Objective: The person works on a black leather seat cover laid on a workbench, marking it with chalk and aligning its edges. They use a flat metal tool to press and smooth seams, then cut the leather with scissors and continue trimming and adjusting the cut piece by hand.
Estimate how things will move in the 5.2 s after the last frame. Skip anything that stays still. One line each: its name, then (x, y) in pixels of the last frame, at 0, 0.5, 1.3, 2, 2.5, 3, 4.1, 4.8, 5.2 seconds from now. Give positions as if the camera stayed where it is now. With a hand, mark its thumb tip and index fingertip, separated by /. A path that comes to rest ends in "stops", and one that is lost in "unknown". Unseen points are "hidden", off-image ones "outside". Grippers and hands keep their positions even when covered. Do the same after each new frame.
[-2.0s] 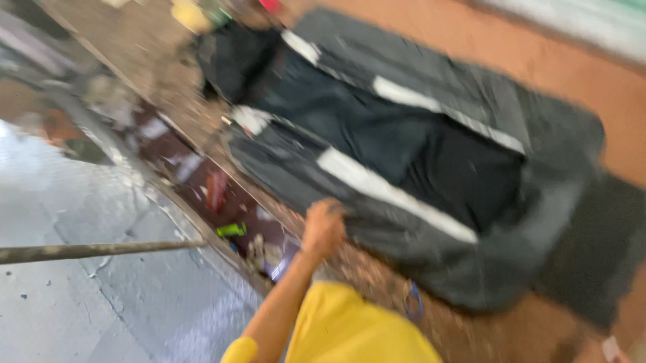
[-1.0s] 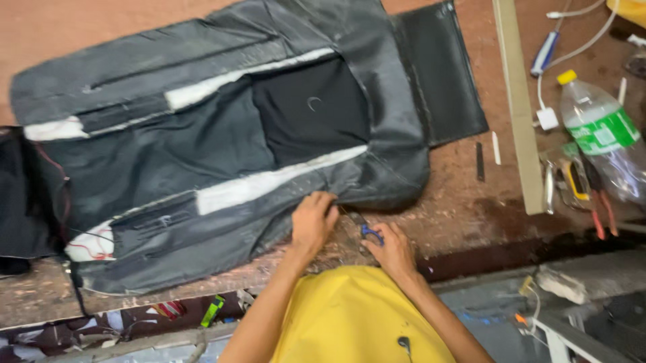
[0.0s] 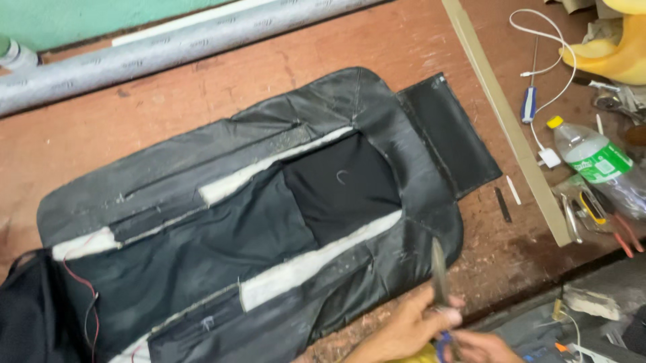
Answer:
black leather seat cover: (257, 222) (257, 222) (295, 201) (300, 198) stops
blue-handled scissors: (442, 308) (384, 210) (355, 195) (354, 193) (350, 166) (354, 157) (350, 158) (349, 163) (349, 165)
left hand: (450, 316)/(450, 301) (380, 185)/(385, 188) (342, 132)/(346, 120) (345, 132)/(348, 117) (344, 137)/(349, 121) (345, 130)/(349, 114) (345, 137)/(349, 121) stops
right hand: (455, 345)/(434, 334) (381, 259)/(379, 254) (350, 232)/(355, 232) (365, 229)/(352, 226) (336, 195)/(341, 200) (350, 189)/(347, 198) (339, 191)/(340, 197) (336, 198)/(341, 202) (335, 200)/(340, 204)

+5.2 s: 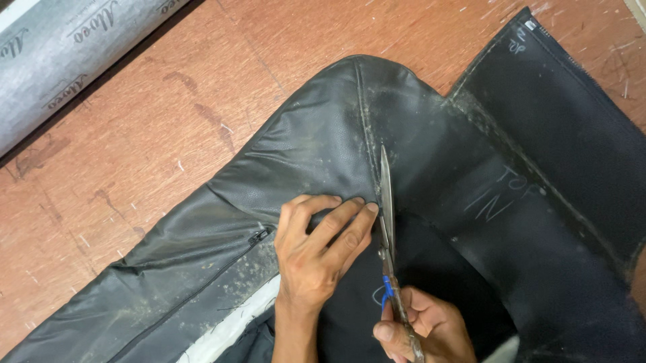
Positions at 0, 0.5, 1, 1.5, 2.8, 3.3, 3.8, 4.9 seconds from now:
black leather seat cover: (313, 292) (315, 287) (313, 286) (316, 283) (322, 268) (328, 267) (325, 263) (324, 262)
blue-handled scissors: (388, 260) (386, 259) (385, 257) (386, 250) (388, 223) (390, 218) (388, 209) (391, 210)
left hand: (374, 230)/(373, 206) (374, 229)/(372, 205) (373, 229)/(369, 203) (372, 230)/(368, 204) (370, 228)/(365, 211) (369, 228)/(365, 217) (367, 229)/(363, 221) (355, 216)/(341, 200)
right hand: (379, 330)/(390, 325) (377, 328)/(391, 327) (377, 324)/(390, 326) (378, 317)/(392, 319) (380, 283)/(391, 282) (381, 279)/(394, 276) (379, 270)/(391, 270) (380, 271)/(401, 270)

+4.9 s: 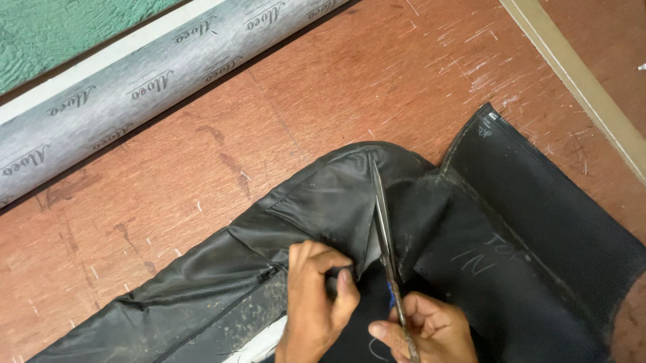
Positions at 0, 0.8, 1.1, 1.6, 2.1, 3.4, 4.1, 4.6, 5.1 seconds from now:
black leather seat cover: (328, 318) (324, 310) (327, 309) (332, 308) (336, 307) (333, 311) (337, 308) (336, 305) outside
blue-handled scissors: (390, 267) (389, 261) (392, 262) (394, 256) (401, 265) (399, 263) (398, 266) (389, 284) (457, 353)
left hand: (358, 273)/(347, 257) (362, 274)/(363, 246) (361, 274)/(363, 249) (361, 278)/(363, 254) (354, 279)/(356, 264) (353, 287)/(353, 277) (352, 285)/(350, 279) (335, 256)/(332, 242) (296, 231)/(279, 226)
right hand: (377, 330)/(398, 330) (376, 319)/(392, 320) (379, 318)/(398, 322) (379, 312)/(401, 315) (389, 323)/(412, 327) (387, 317)/(410, 321) (387, 321)/(413, 330) (387, 346)/(397, 337) outside

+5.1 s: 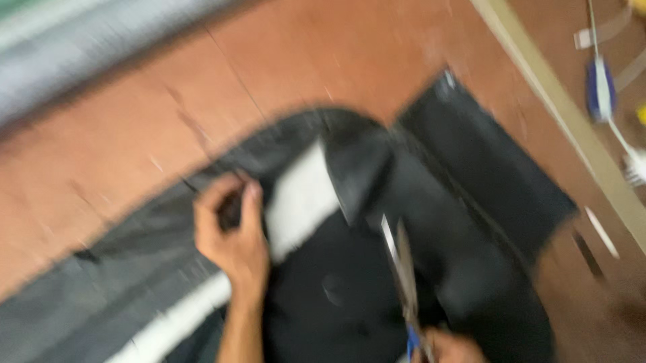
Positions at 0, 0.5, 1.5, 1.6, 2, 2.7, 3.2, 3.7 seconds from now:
black leather seat cover: (288, 308) outside outside outside outside outside outside outside
blue-handled scissors: (409, 302) outside (621, 285) (642, 263) outside (603, 248) (590, 266) (611, 270)
left hand: (252, 185)/(234, 179) (413, 309)/(409, 307) (568, 309)/(548, 267) (571, 265)/(566, 226) (561, 260)/(552, 252) (470, 350)/(464, 337) (481, 350)/(470, 340) (503, 358)/(497, 348)
right hand: (411, 360)/(413, 348) outside (625, 335)/(621, 330) (645, 310)/(642, 305) outside (608, 287)/(614, 282) (595, 305)/(606, 299) (603, 300)/(609, 297)

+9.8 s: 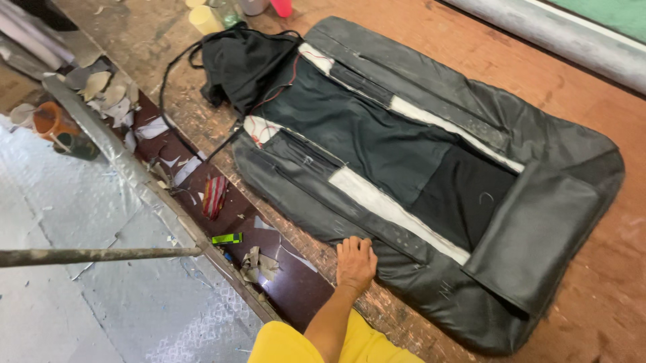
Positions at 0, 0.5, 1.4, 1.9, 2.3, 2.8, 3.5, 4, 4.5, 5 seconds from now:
black leather seat cover: (404, 166) (404, 166) (404, 166) (404, 166) (404, 166) (414, 167) (382, 183) (404, 194) (406, 178) (426, 169)
blue-handled scissors: hidden outside outside outside outside outside outside outside outside (561, 266)
left hand: (375, 245)/(372, 237) (375, 246)/(372, 238) (374, 248)/(371, 240) (374, 249)/(370, 240) (377, 248)/(372, 240) (536, 359)/(531, 303) (399, 359)/(423, 338) (586, 236)/(606, 215) (552, 235)/(560, 226) (548, 239)/(564, 228)

